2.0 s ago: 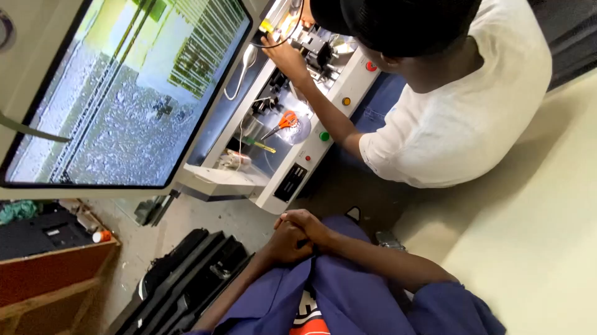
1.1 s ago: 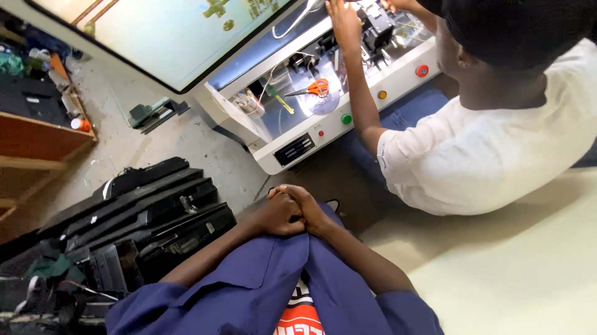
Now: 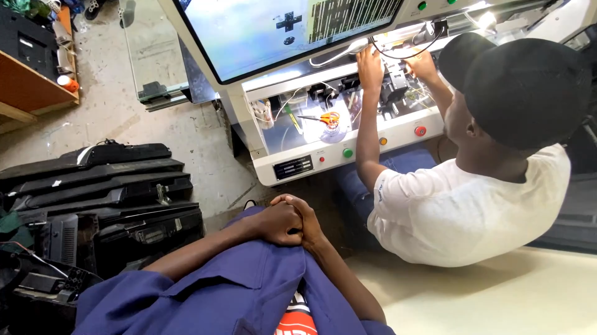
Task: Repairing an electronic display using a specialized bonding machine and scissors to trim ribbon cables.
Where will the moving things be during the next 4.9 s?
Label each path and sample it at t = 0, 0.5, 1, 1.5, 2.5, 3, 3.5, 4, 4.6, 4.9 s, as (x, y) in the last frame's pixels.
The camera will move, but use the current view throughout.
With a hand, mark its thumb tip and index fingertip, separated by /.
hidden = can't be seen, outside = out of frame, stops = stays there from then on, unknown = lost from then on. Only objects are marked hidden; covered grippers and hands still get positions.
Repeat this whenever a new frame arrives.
orange-handled scissors: (324, 118) (324, 118) (324, 118) (324, 118) (324, 118) (332, 119) (374, 117) (401, 123) (396, 130) (395, 126)
left hand: (301, 238)/(293, 236) (305, 232)/(294, 232) (307, 225)/(299, 226) stops
right hand: (288, 196)/(273, 199) (290, 196)/(279, 195) (290, 193)/(282, 195) (293, 202)/(286, 196) (292, 199)/(284, 198) (293, 202)/(285, 199) (295, 203)/(287, 199) (297, 198)/(291, 199) (294, 198)/(289, 200) (294, 201)/(291, 204)

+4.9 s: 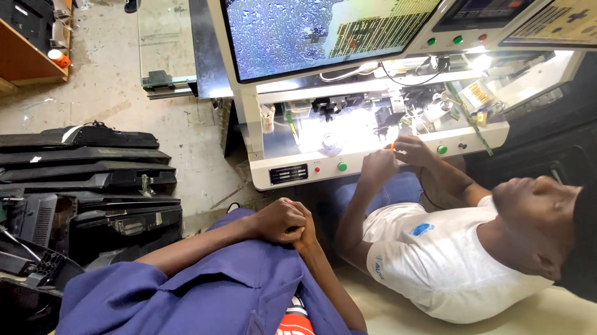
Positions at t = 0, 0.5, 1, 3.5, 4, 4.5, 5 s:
orange-handled scissors: (392, 146) hidden hidden (305, 150) stops
left hand: (304, 230)/(293, 230) (328, 125)/(323, 121) outside unknown

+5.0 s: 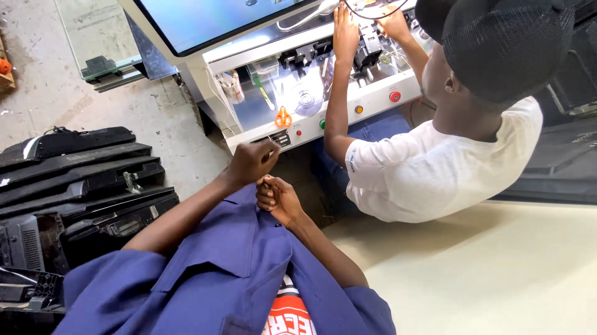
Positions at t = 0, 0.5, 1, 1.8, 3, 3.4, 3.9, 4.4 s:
left hand: (277, 151)/(276, 150) (263, 154)/(263, 152) (259, 155)/(258, 154) (236, 193)/(235, 192) stops

